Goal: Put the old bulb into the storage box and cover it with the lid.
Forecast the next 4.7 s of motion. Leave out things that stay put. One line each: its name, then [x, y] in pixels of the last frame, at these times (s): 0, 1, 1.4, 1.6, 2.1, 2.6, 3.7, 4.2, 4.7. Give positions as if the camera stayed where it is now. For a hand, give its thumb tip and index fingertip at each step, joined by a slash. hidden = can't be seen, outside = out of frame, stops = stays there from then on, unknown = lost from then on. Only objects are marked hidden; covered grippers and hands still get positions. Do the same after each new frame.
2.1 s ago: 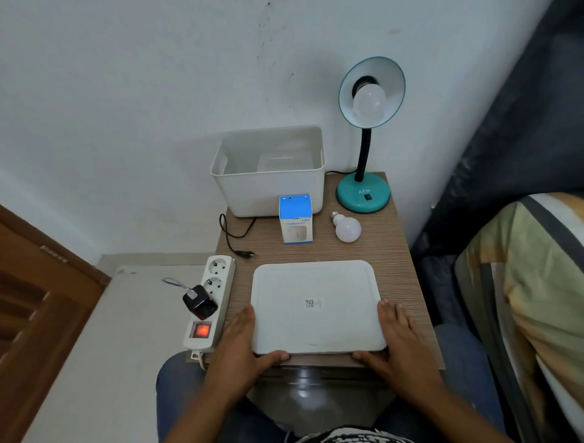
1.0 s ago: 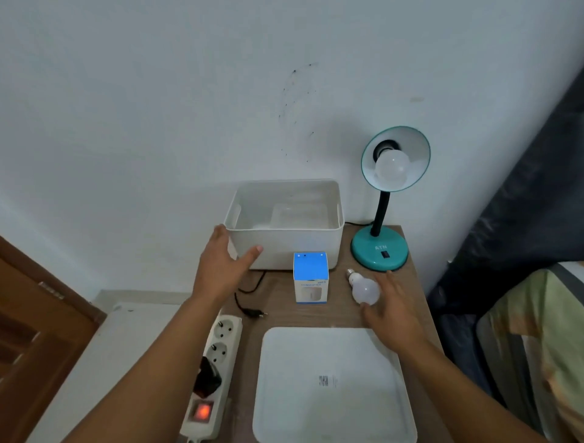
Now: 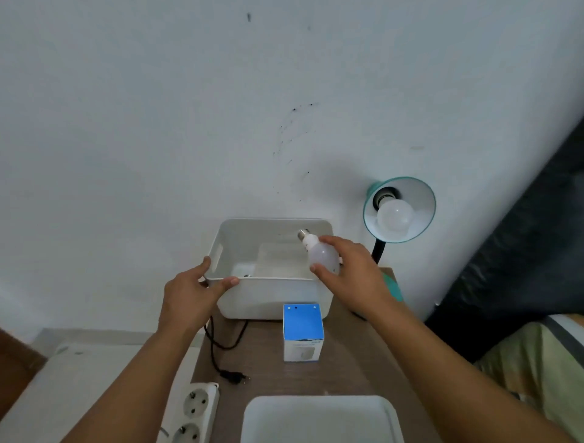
white storage box lid: [321, 424] [321, 424] [321, 424] [321, 424] outside [325, 429] [278, 247] stops
left hand: [236, 276]/[206, 255] [237, 303]/[206, 266] outside/[252, 394] outside outside outside [239, 282]/[208, 240] [237, 276]/[208, 241] [234, 278]/[208, 245]
right hand: [313, 264]/[321, 237] [339, 296]/[346, 261] [387, 441]/[388, 391] outside/[398, 440] outside outside [317, 284]/[341, 237] [312, 281]/[335, 238] [310, 285]/[335, 241]

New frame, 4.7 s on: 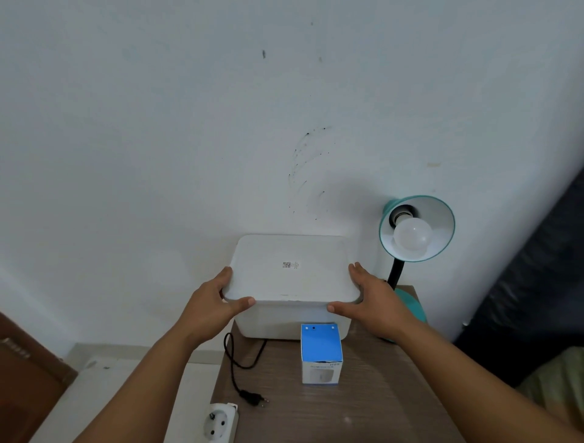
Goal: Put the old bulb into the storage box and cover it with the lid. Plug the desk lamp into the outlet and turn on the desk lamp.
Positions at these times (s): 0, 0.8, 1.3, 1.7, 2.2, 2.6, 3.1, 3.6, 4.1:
black lamp plug with cord: [252, 398] [252, 398] [245, 396] [248, 388] [217, 400] [215, 412] [215, 419] [217, 424] [217, 424]
left hand: [252, 298]/[227, 265] [208, 398]/[201, 366] outside/[209, 410] outside/[209, 410] outside/[207, 410] outside/[207, 410] outside/[207, 408] outside/[206, 411] outside/[206, 414]
right hand: [327, 305]/[352, 260] [292, 349]/[287, 322] [243, 398]/[244, 386] [246, 392]/[239, 383] [214, 408]/[206, 400] [214, 418]/[204, 412] [213, 420]/[205, 423] [209, 428]/[206, 427] [207, 427]/[207, 428]

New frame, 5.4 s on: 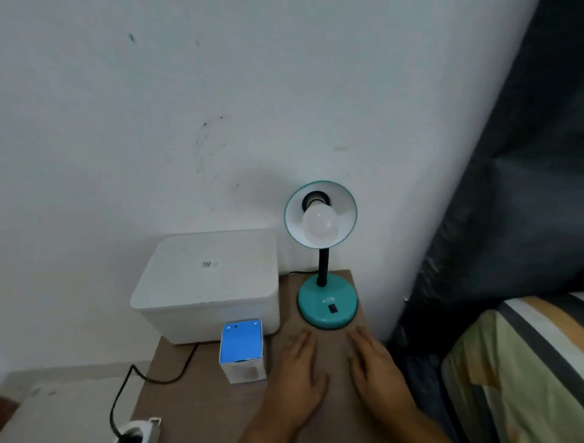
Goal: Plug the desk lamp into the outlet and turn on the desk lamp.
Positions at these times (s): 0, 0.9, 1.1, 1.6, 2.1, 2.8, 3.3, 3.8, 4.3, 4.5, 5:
left hand: [328, 367]/[312, 328] [345, 359]/[316, 305] [346, 358]/[316, 304] [348, 354]/[318, 304] [349, 355]/[320, 307] [348, 354]/[320, 303] stops
right hand: [352, 357]/[352, 328] [335, 333]/[334, 303] stops

